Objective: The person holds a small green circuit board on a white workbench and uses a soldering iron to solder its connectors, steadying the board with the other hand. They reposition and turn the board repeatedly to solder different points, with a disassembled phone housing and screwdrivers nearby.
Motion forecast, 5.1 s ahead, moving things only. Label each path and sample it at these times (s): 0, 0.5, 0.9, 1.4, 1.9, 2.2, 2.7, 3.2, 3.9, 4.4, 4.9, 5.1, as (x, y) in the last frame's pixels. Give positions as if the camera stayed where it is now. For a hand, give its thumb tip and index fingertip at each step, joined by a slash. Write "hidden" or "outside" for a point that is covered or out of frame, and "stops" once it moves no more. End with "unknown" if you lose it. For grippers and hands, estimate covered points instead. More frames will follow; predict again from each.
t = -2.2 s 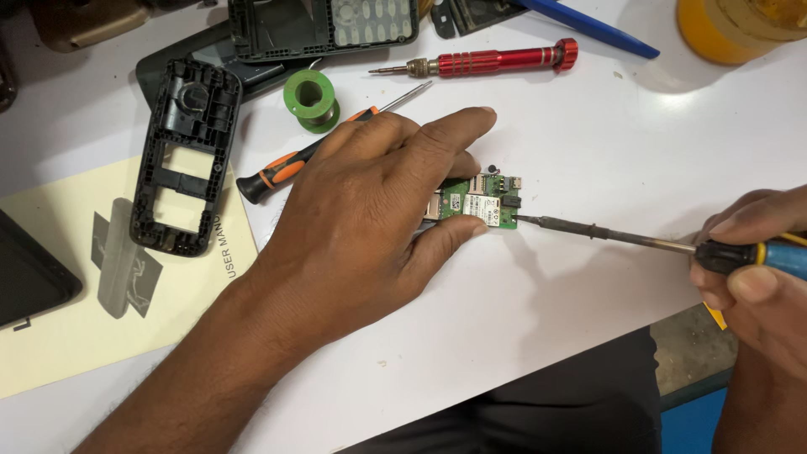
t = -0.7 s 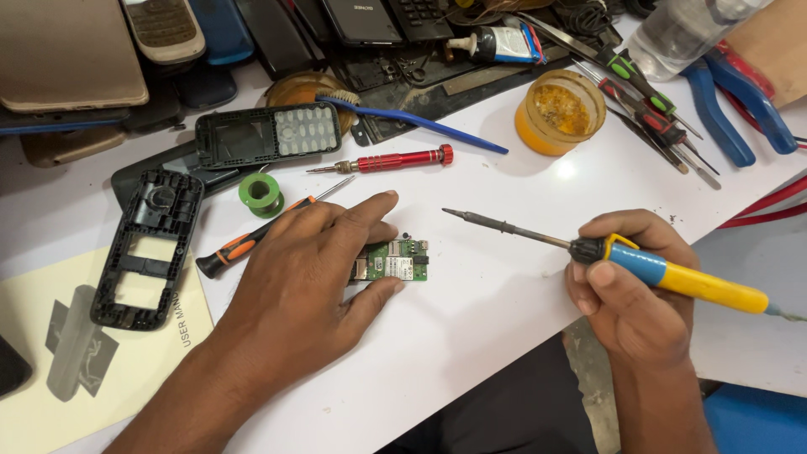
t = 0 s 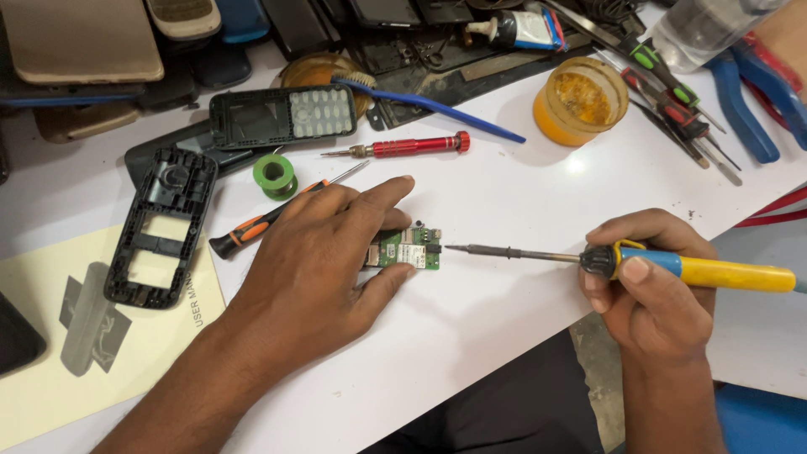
soldering iron with blue and yellow handle: (600, 261) (598, 268) (588, 272) (586, 274) (588, 276) (588, 277) (587, 276) (588, 275) stops
right hand: (641, 261)/(602, 242) (627, 259)/(605, 257) (608, 262)/(600, 258) (606, 267)/(597, 262) (606, 269)/(598, 262) (603, 268)/(601, 263) (604, 267)/(599, 264) (606, 265)/(601, 262) (612, 265)/(605, 264) (617, 262)/(604, 258) (610, 256)/(602, 256) (609, 258)/(598, 255)

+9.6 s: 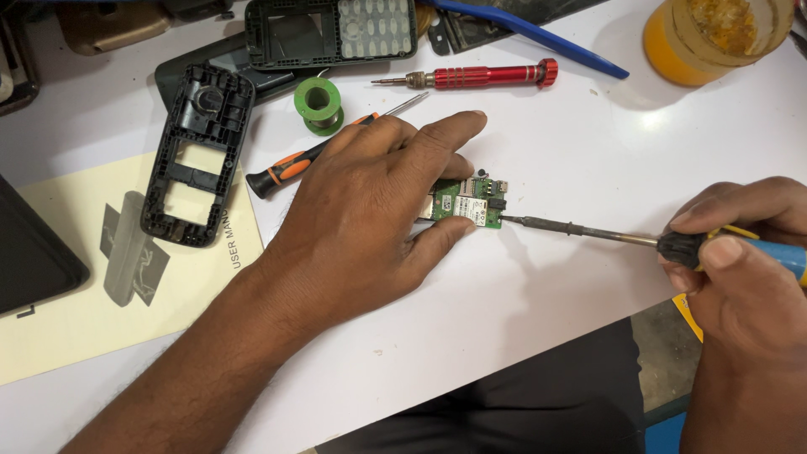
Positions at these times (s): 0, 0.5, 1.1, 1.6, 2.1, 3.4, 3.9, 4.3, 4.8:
soldering iron with blue and yellow handle: (678, 248) (684, 246) (680, 245) (682, 244) (680, 246) (679, 253) (680, 253) (682, 248) (699, 226)
left hand: (467, 230)/(475, 120) (467, 230)/(475, 120) (467, 230)/(476, 118) (467, 230)/(475, 120) (467, 230)/(475, 120) (465, 231)/(474, 120) (466, 231)/(475, 119) (468, 227)/(475, 117) (249, 38)/outside
right hand: (713, 237)/(698, 234) (722, 235)/(703, 229) (716, 234)/(704, 236) (718, 232)/(705, 233) (714, 235)/(703, 235) (710, 242)/(697, 230) (713, 245)/(702, 239) (720, 238)/(703, 236) (716, 210)/(691, 217)

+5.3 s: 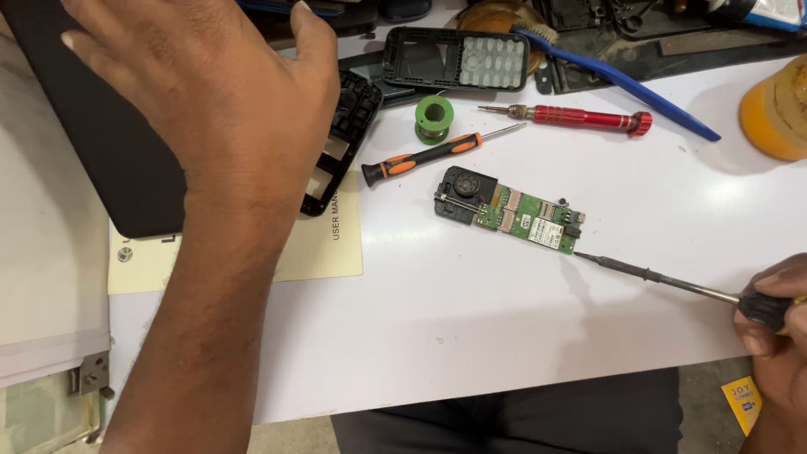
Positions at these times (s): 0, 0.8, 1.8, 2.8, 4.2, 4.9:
soldering iron with blue and yellow handle: (762, 309) (763, 309) (780, 305) (794, 295) (759, 311) (759, 314)
left hand: (283, 45)/outside (294, 51)/outside (527, 183)/(538, 147) (525, 239)/(570, 156) (527, 244)/(563, 163) (526, 242)/(564, 162)
right hand: (790, 297)/(764, 293) (791, 298)/(768, 293) (760, 305)/(770, 293) (760, 302)/(767, 315) (788, 306)/(786, 302) (790, 305)/(782, 296)

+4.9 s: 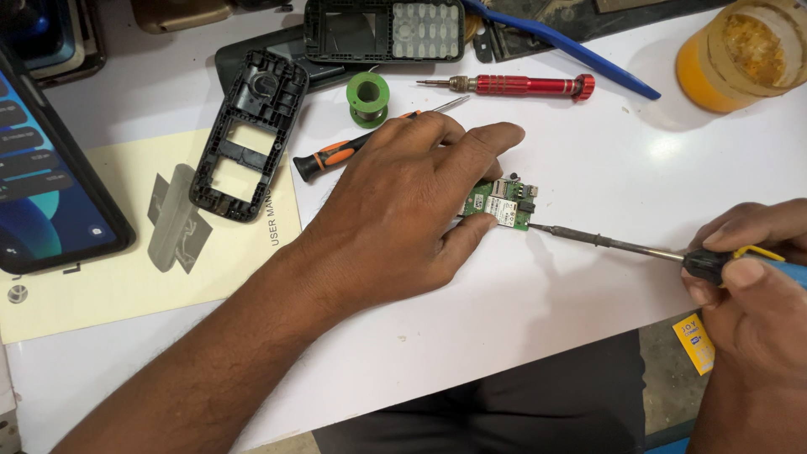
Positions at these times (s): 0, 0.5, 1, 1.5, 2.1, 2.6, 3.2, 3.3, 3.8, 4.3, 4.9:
right hand: (732, 253)/(724, 245) (728, 258)/(719, 253) (724, 255)/(717, 247) (726, 257)/(717, 252) (725, 255)/(718, 244) (725, 252)/(712, 241) (686, 272)/(702, 249) (689, 269)/(702, 246) (733, 251)/(718, 245) (727, 255)/(713, 252) (725, 254)/(709, 244)

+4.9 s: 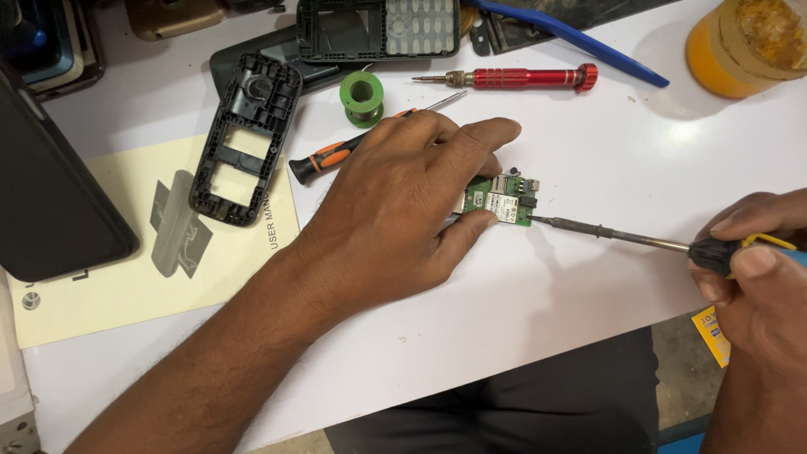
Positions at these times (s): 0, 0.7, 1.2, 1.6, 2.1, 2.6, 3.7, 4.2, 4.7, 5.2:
soldering iron with blue and yellow handle: (711, 255) (714, 257) (716, 261) (716, 262) (715, 262) (713, 261) (711, 260) (731, 259) (713, 263) (709, 260)
right hand: (741, 247)/(724, 236) (745, 250)/(730, 242) (744, 252)/(722, 239) (746, 254)/(722, 240) (743, 253)/(722, 241) (746, 250)/(728, 242) (743, 251)/(720, 239) (763, 246)/(736, 238) (744, 253)/(722, 242) (741, 250)/(718, 238)

